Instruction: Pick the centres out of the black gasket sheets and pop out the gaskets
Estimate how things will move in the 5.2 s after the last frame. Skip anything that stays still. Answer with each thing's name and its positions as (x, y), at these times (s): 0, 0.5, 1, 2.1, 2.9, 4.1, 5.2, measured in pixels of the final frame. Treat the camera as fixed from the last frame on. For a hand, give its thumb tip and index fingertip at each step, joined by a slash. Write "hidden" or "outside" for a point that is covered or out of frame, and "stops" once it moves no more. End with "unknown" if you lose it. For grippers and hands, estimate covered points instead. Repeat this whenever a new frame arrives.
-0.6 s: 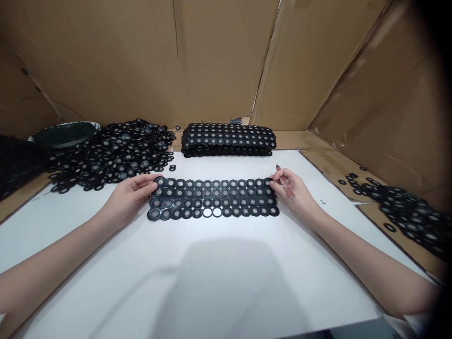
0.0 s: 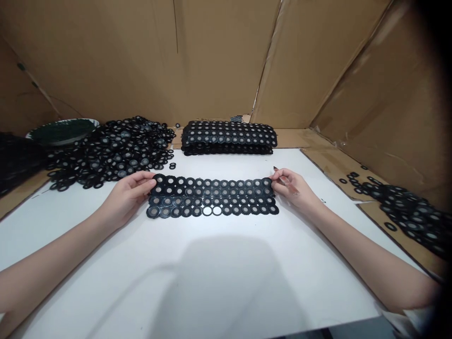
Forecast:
black gasket sheet: (213, 197) (212, 196) (210, 194) (215, 190) (215, 192) (223, 199) (219, 203)
red-handled picking tool: (282, 179) (282, 178) (291, 180) (299, 179) (293, 180) (287, 183) (284, 187)
left hand: (158, 181)/(158, 177) (158, 181)/(156, 176) (156, 180)/(152, 174) (156, 180)/(152, 174) (157, 180)/(156, 178) (164, 186)/(169, 184) (156, 188)/(160, 187)
right hand: (271, 185)/(274, 181) (271, 186)/(274, 181) (275, 180)/(279, 179) (284, 177)/(287, 176) (280, 180)/(282, 178) (276, 185)/(278, 183) (270, 185)/(274, 185)

